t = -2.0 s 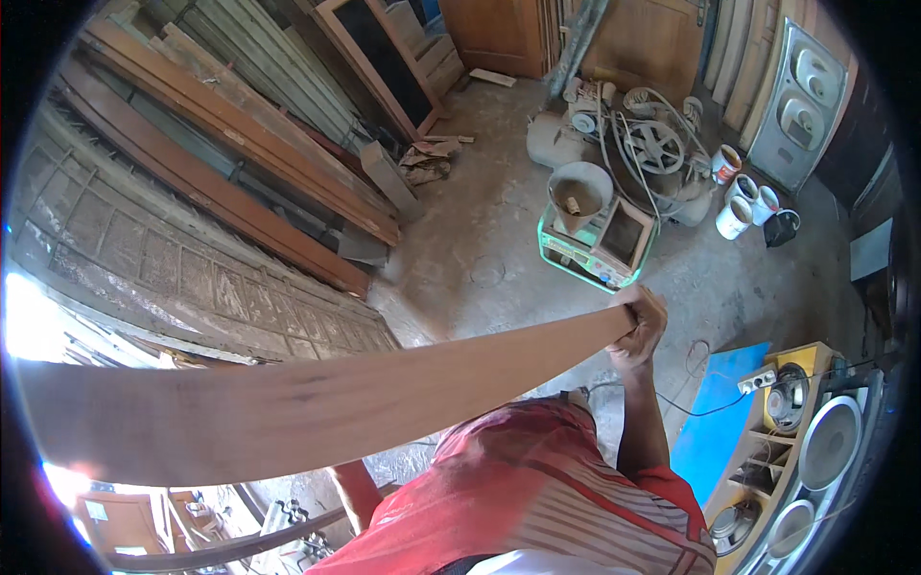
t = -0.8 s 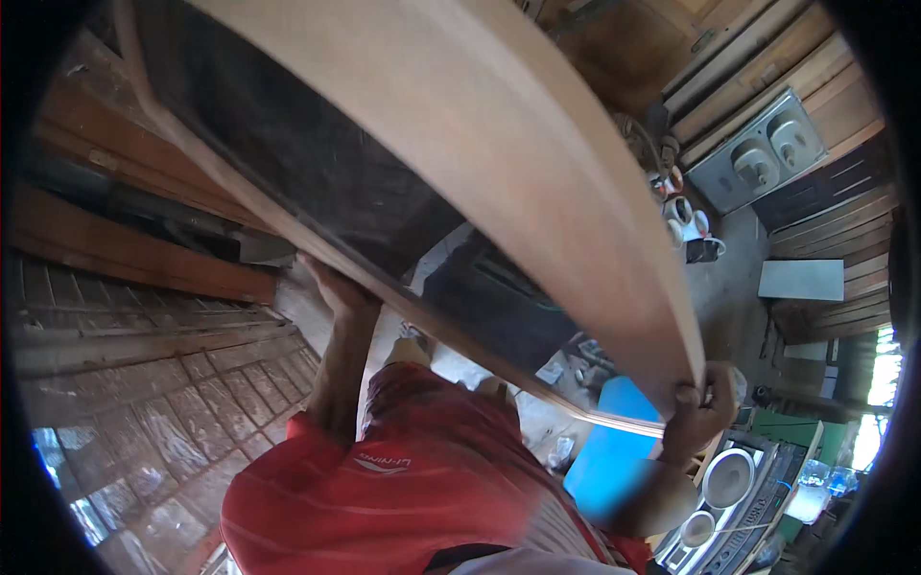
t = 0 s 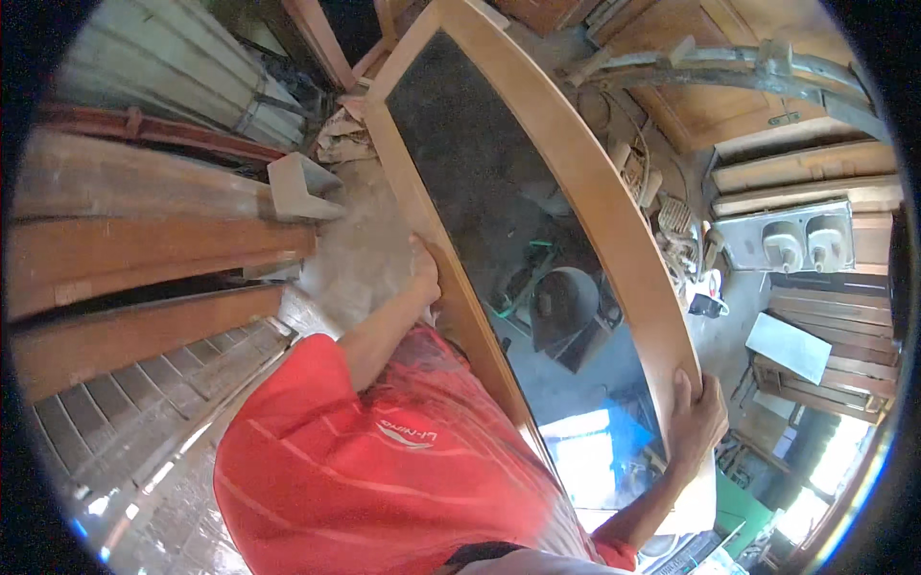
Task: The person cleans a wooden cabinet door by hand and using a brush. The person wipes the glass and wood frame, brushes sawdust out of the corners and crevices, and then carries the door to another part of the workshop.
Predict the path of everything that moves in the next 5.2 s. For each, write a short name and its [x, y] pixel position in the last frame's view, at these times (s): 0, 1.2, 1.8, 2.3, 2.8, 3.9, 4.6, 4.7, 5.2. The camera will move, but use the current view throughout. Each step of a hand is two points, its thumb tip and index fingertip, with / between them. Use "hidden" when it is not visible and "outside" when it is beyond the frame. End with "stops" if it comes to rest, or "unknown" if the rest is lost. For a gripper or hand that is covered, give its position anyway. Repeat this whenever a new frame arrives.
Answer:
wooden cabinet door with glass panel: [525, 259] [503, 97] [513, 115] [519, 136] [522, 140] outside outside outside outside
left hand: [411, 239]/[431, 247] [396, 118]/[407, 135] [422, 134]/[440, 150] [459, 179]/[467, 183] [449, 122]/[457, 150] [454, 4]/[440, 11] outside outside outside
right hand: [683, 370]/[700, 378] [562, 39]/[592, 52] [601, 92]/[596, 94] [597, 92]/[607, 101] [748, 112]/[767, 131] outside/[672, 4] outside outside outside

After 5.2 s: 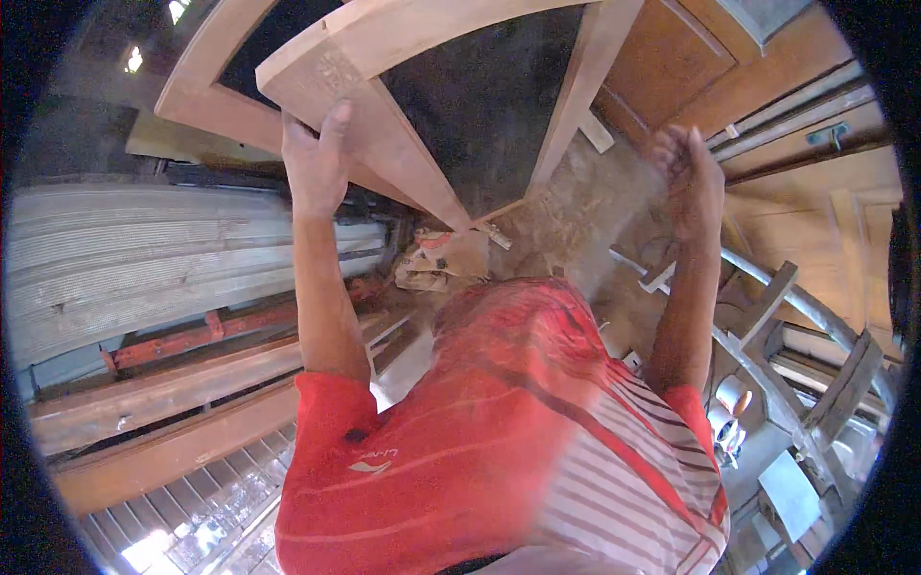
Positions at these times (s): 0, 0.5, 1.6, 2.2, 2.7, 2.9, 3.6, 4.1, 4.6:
wooden cabinet door with glass panel: [482, 103] [517, 183] [430, 175] [440, 127] [377, 78] [377, 79] [369, 97] [350, 89] [350, 98]
left hand: [350, 103]/[318, 90] [371, 215]/[349, 200] [288, 311]/[292, 308] [320, 281]/[303, 274] [267, 200]/[255, 190] [207, 230]/[217, 198] [252, 205]/[246, 200] [202, 158]/[215, 149] [216, 187]/[221, 171]
right hand: [696, 131]/[669, 130] [704, 75]/[661, 64] [495, 14]/[467, 23] outside/[480, 2] outside outside outside outside outside

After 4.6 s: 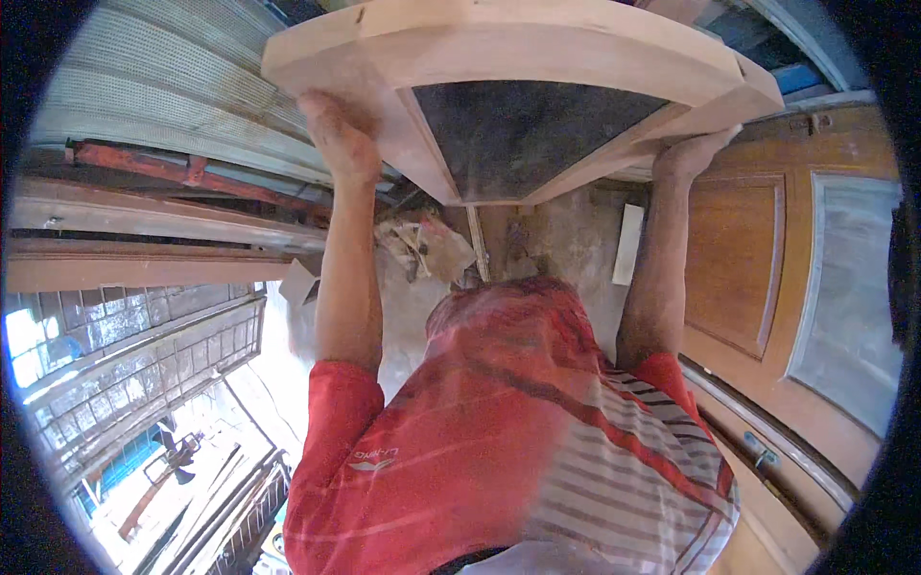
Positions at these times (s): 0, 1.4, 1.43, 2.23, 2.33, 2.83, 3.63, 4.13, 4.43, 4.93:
wooden cabinet door with glass panel: [518, 132] [528, 78] [527, 75] [527, 97] stops
cigarette: hidden hidden hidden hidden hidden [425, 407] [447, 410] [463, 412] [437, 430] [399, 455]
left hand: [313, 102]/[332, 66] [311, 34]/[315, 26] [311, 35]/[314, 25] [462, 361]/[466, 371] [462, 378]/[462, 385] [425, 398]/[432, 394] [459, 422]/[466, 420] [470, 414]/[473, 413] [510, 415]/[519, 411] [397, 462]/[405, 439]
right hand: [737, 127]/[715, 98] [673, 63]/[673, 59] [667, 60]/[671, 56] [596, 302]/[597, 298] [588, 307]/[590, 303] [547, 268]/[544, 261] [529, 131]/[528, 125] [514, 241]/[518, 228] [540, 250]/[545, 243] [339, 377]/[332, 369]

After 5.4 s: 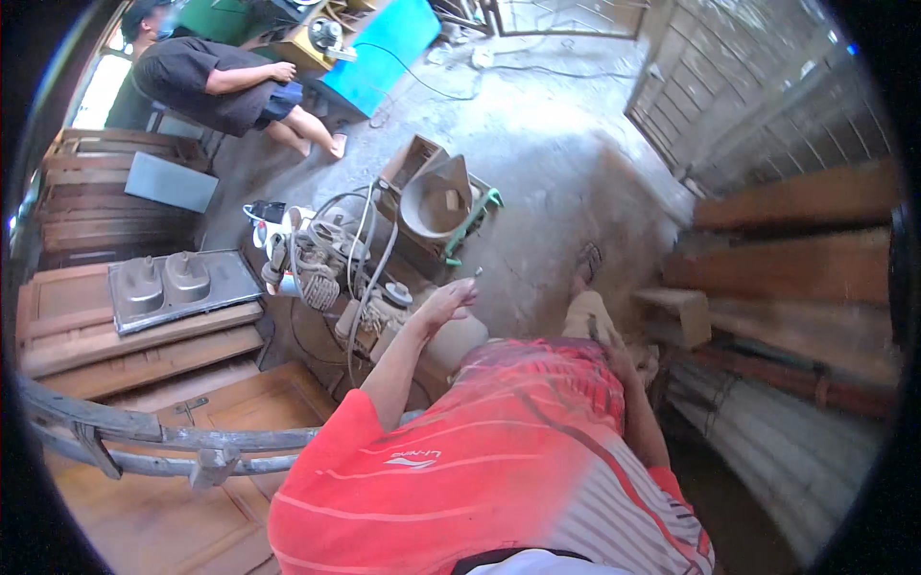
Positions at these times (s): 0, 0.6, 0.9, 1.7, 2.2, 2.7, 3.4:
cigarette: [476, 273] [501, 143] hidden hidden outside hidden hidden
left hand: [471, 282]/[472, 282] [499, 137]/[508, 151] [504, 28]/[510, 38] outside outside outside unknown
right hand: [591, 355]/[599, 332] [657, 85]/[647, 91] outside unknown

